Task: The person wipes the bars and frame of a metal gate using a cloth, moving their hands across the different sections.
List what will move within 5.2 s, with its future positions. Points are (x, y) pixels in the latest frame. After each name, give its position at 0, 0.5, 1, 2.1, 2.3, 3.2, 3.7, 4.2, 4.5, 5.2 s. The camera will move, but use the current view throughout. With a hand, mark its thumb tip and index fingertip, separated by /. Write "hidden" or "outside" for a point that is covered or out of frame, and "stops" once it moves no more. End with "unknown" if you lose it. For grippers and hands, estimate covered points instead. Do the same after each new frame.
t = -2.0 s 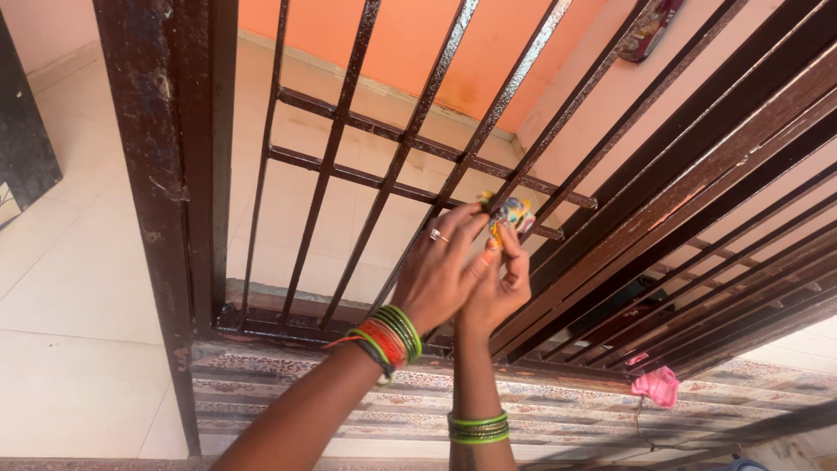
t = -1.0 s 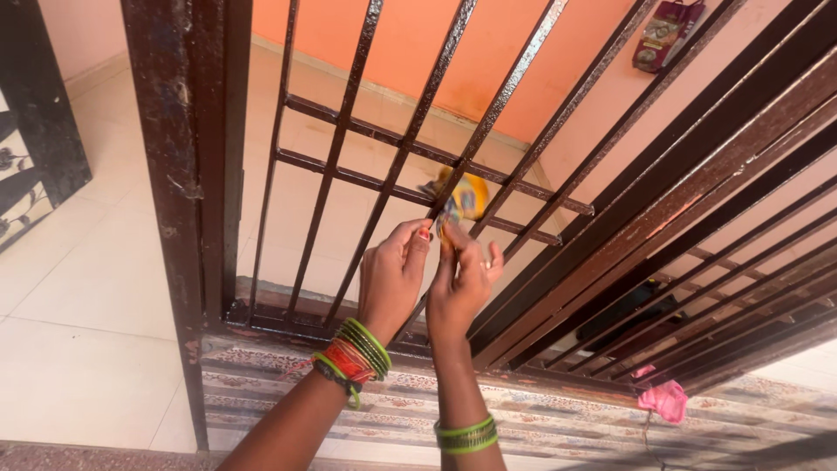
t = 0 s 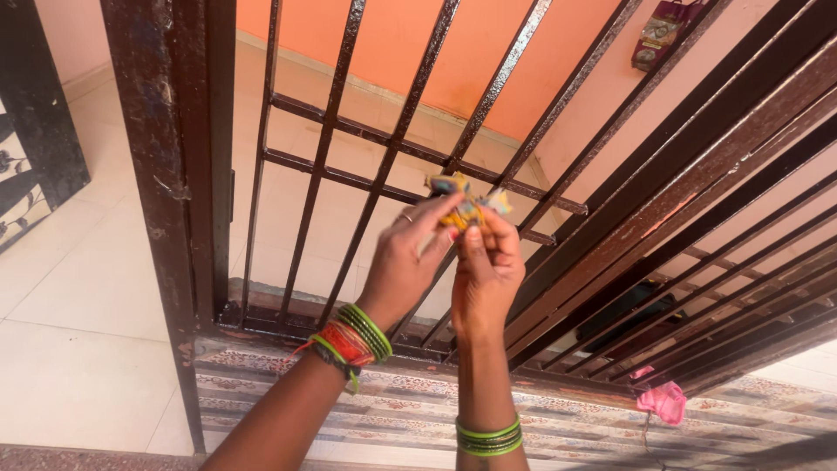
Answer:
small yellow and blue patterned cloth: (467, 204) (474, 167) (463, 108) (423, 196) (406, 199) (390, 102) (393, 92) (379, 177) (358, 183) (346, 171)
left hand: (446, 229)/(456, 193) (420, 211)/(430, 181) (408, 229)/(415, 185) (340, 197)/(348, 152) (342, 196)/(342, 137) (292, 180)/(337, 139) (294, 181)/(335, 141) (310, 189)/(324, 144) (307, 183)/(317, 142) (302, 180)/(306, 138)
right hand: (470, 231)/(476, 212) (463, 181)/(468, 167) (487, 85)/(506, 81) (406, 224)/(407, 222) (403, 218)/(399, 207) (411, 110)/(407, 99) (405, 104)/(409, 93) (372, 202)/(370, 186) (360, 204)/(362, 189) (359, 178)/(361, 164)

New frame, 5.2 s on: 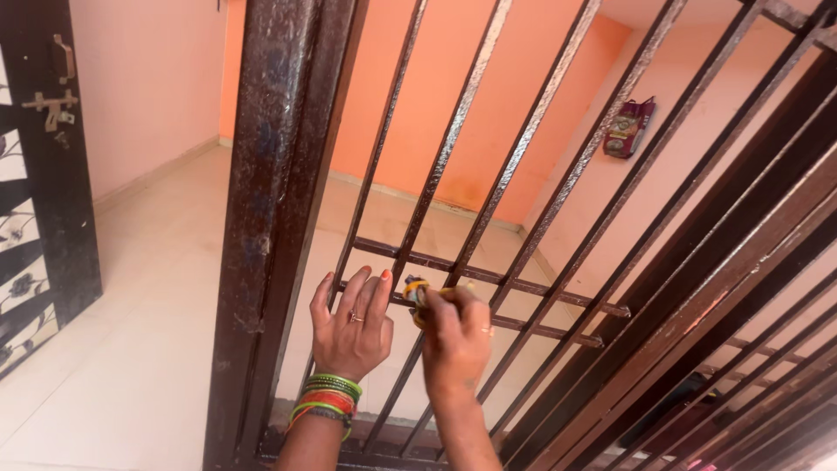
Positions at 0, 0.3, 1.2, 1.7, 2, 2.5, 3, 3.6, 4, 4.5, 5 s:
small yellow and blue patterned cloth: (418, 296) (418, 293) (411, 304) (411, 285) (386, 288) (394, 261) (404, 232) (417, 238) (397, 288) (383, 280) (397, 307)
left hand: (374, 304)/(386, 271) (387, 303)/(386, 272) (386, 306)/(382, 277) (387, 310)/(377, 284) (385, 309)/(375, 290) (383, 316)/(378, 292) (384, 316)/(377, 290) (386, 315)/(375, 295) (376, 310)/(332, 287) (365, 309)/(332, 287) (386, 317)/(331, 289)
right hand: (429, 301)/(433, 289) (398, 326)/(399, 295) (399, 325)/(396, 307) (392, 310)/(389, 295) (380, 302)/(374, 283) (379, 217)/(377, 208) (393, 245)/(387, 221) (404, 264)/(394, 237) (372, 314)/(364, 290) (363, 323)/(358, 298) (409, 314)/(406, 289)

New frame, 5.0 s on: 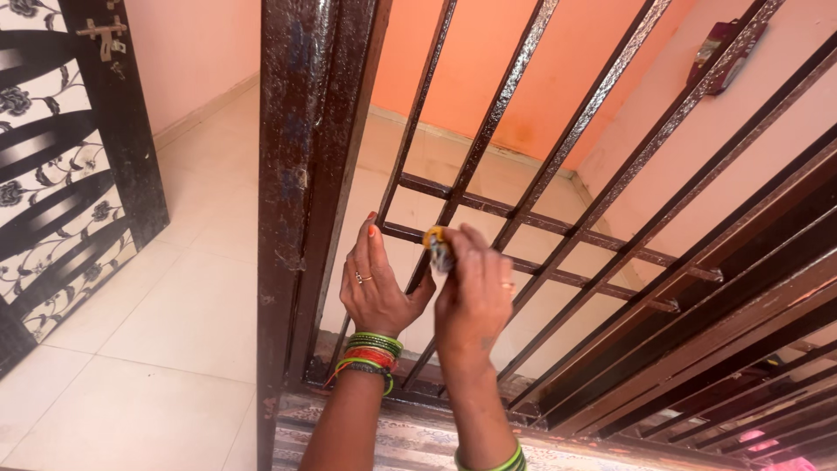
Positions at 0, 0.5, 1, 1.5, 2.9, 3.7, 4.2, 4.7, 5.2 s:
small yellow and blue patterned cloth: (439, 247) (449, 252) (447, 248) (437, 272) (466, 252) (445, 312) (456, 288) (436, 332) (431, 355)
left hand: (426, 257)/(369, 223) (432, 262)/(371, 224) (427, 262)/(371, 226) (425, 265)/(369, 226) (376, 244)/(369, 240) (370, 247)/(361, 244) (382, 256)/(365, 245) (424, 258)/(410, 261) (412, 266)/(407, 271)
right hand: (452, 256)/(451, 228) (458, 266)/(463, 240) (458, 262)/(459, 235) (442, 280)/(436, 257) (478, 258)/(469, 240) (451, 326)/(457, 302) (455, 294)/(458, 283) (416, 333)/(413, 330) (453, 354)/(428, 328)

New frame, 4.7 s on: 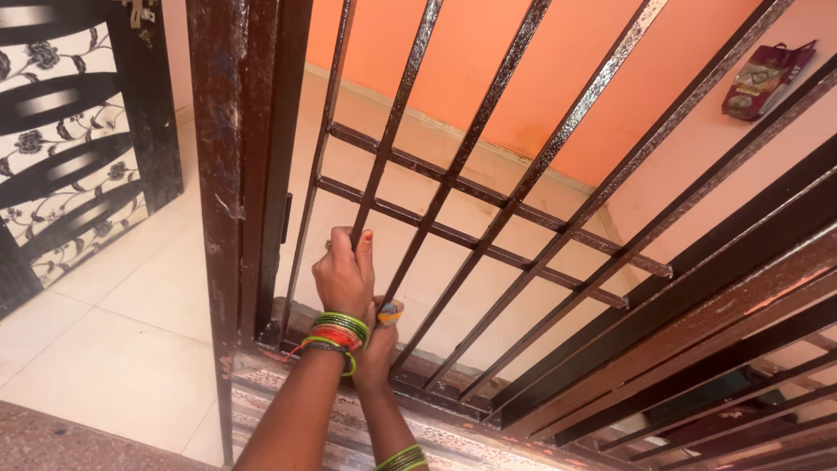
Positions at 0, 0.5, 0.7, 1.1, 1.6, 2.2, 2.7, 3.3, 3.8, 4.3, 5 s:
small yellow and blue patterned cloth: (390, 311) (378, 331) (399, 260) (380, 311) (396, 379) (468, 268) (409, 349) (425, 393) (477, 329) (470, 329) (426, 385)
left hand: (369, 228)/(357, 230) (362, 237)/(355, 241) stops
right hand: (367, 309)/(367, 307) (396, 332)/(381, 306) (415, 258)/(410, 239) (375, 315)/(379, 305) (400, 389)/(409, 362) (460, 272)/(461, 257) (401, 346)/(403, 334) (427, 403)/(430, 372) (471, 334)/(483, 307) (465, 333)/(471, 315) (427, 393)/(445, 364)

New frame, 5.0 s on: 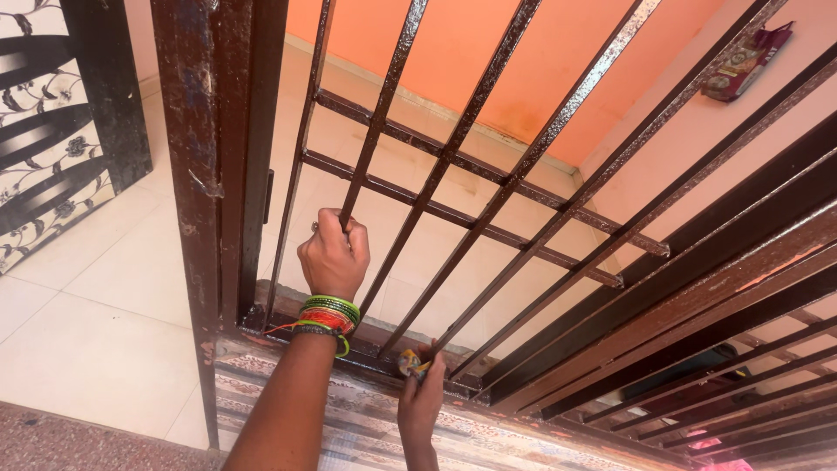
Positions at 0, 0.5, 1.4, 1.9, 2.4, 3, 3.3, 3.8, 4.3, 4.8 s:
small yellow and blue patterned cloth: (415, 364) (461, 400) (515, 317) (452, 370) (497, 388) (586, 296) (566, 314) (481, 373) (482, 420) (466, 384)
right hand: (416, 372)/(433, 343) (451, 401)/(474, 384) (510, 317)/(514, 310) (453, 377)/(461, 355) (489, 393)/(517, 379) (575, 295)/(588, 279) (561, 304)/(568, 298) (475, 380)/(480, 373) (469, 419)/(480, 419) (462, 392)/(469, 386)

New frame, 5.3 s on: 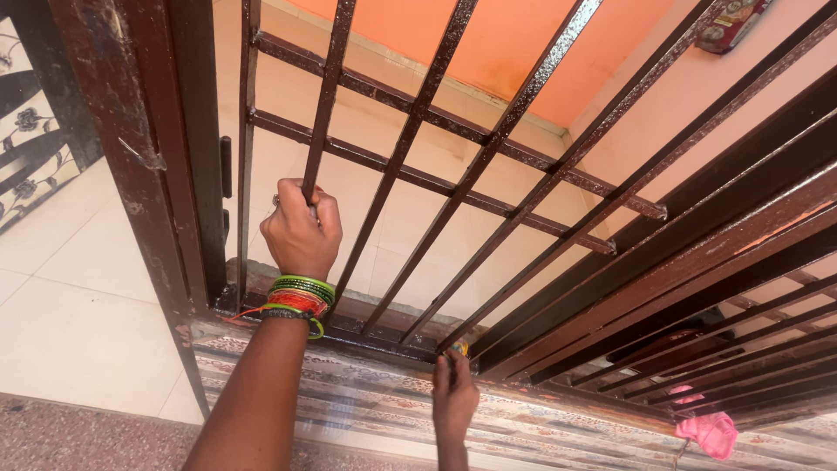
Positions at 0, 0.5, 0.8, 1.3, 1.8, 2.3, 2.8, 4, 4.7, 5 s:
small yellow and blue patterned cloth: (458, 351) (453, 374) (410, 360) (423, 365) (434, 370) (357, 352) (436, 379) (405, 325) (352, 310) (328, 304)
left hand: (316, 191)/(310, 191) (316, 191)/(310, 191) (317, 190)/(310, 191) (315, 192)/(310, 192) (317, 193)/(313, 194) (318, 193)/(313, 192) (320, 192)/(308, 179) (323, 172)/(303, 122) (328, 174)/(304, 129) (331, 175)/(305, 127)
right hand: (445, 361)/(450, 354) (443, 375)/(452, 367) (413, 368)/(415, 355) (386, 353)/(381, 358) (443, 360)/(435, 366) (363, 347)/(353, 348) (440, 363)/(431, 357) (392, 361)/(397, 346) (238, 353)/(252, 321) (311, 363)/(331, 334)

